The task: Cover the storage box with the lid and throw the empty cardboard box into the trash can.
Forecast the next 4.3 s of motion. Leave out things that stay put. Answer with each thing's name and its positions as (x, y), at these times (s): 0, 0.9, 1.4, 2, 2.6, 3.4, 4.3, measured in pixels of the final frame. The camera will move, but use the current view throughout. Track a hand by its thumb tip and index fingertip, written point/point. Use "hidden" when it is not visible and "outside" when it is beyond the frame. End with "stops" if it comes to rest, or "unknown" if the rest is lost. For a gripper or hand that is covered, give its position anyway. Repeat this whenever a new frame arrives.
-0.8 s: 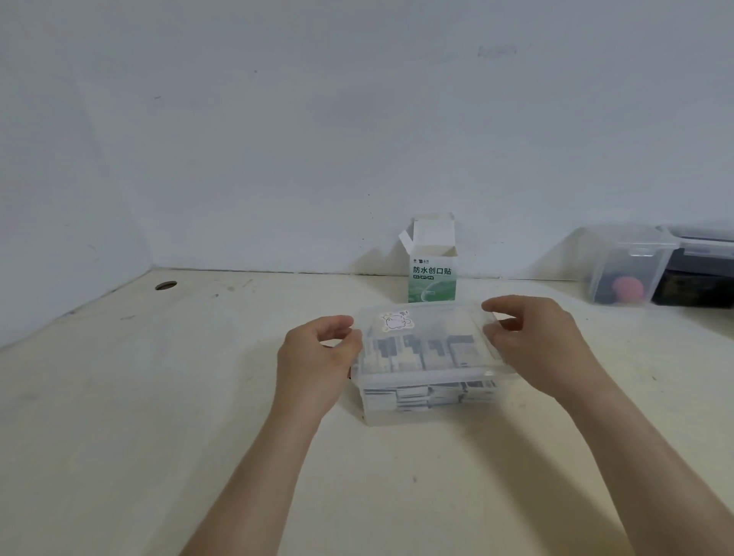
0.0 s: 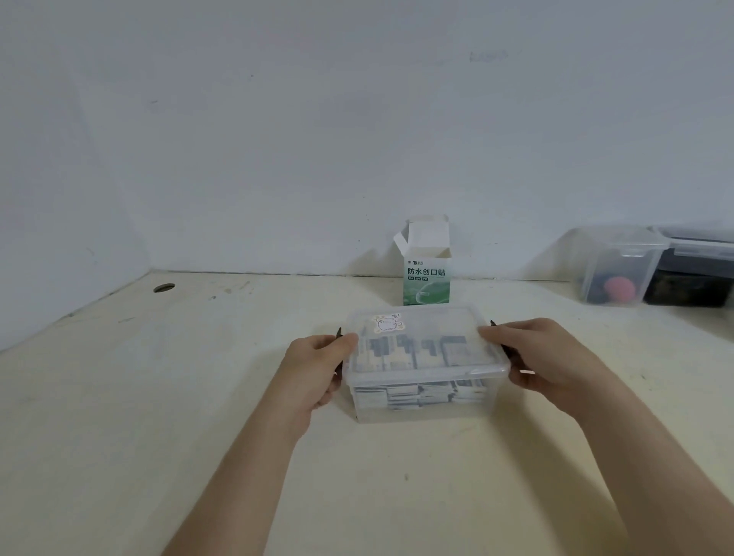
clear plastic storage box: (422, 391) (419, 389) (376, 373) (341, 356) (352, 350) (352, 350) hidden
clear plastic lid with sticker: (422, 340) (419, 340) (373, 329) (345, 314) (356, 314) (356, 314) hidden
green and white cardboard box: (427, 275) (427, 275) (427, 275) (427, 275) (431, 266) outside hidden
left hand: (352, 339)/(353, 357) (348, 332)/(343, 348) (424, 352)/(416, 317) (376, 344)/(402, 333) (398, 262)/(392, 263) outside unknown
right hand: (479, 336)/(480, 355) (487, 327)/(494, 346) (452, 294)/(454, 297) (423, 291)/(453, 269) (430, 286)/(439, 253) outside unknown

